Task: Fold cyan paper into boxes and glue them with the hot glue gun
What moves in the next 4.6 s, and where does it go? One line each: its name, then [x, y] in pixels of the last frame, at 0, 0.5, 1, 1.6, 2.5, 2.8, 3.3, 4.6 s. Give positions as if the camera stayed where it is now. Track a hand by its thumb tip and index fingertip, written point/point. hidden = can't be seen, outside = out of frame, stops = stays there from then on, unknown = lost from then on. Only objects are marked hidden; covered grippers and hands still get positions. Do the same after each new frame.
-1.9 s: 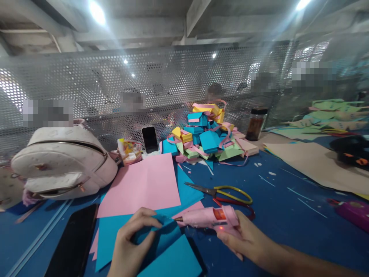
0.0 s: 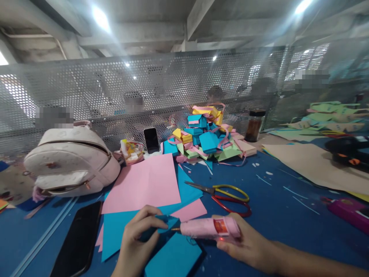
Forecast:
pink hot glue gun: [212, 228] [213, 222] [212, 218] [213, 211] [248, 179] [257, 177] [265, 182] [269, 185]
partly folded cyan paper box: [168, 246] [168, 244] [168, 240] [167, 238] [163, 257] [164, 255] [164, 253] [168, 243]
left hand: [160, 225]/[168, 230] [159, 225]/[166, 229] [156, 222]/[163, 226] [157, 220]/[161, 223] [156, 222]/[160, 225] [156, 222]/[159, 225] [156, 221]/[159, 224] [164, 216]/[164, 215]
right hand: [216, 245]/[200, 233] [214, 235]/[202, 230] [214, 232]/[205, 227] [212, 224]/[208, 227] [250, 186]/[249, 189] [261, 184]/[260, 191] [272, 188]/[275, 198] [178, 218]/[180, 216]

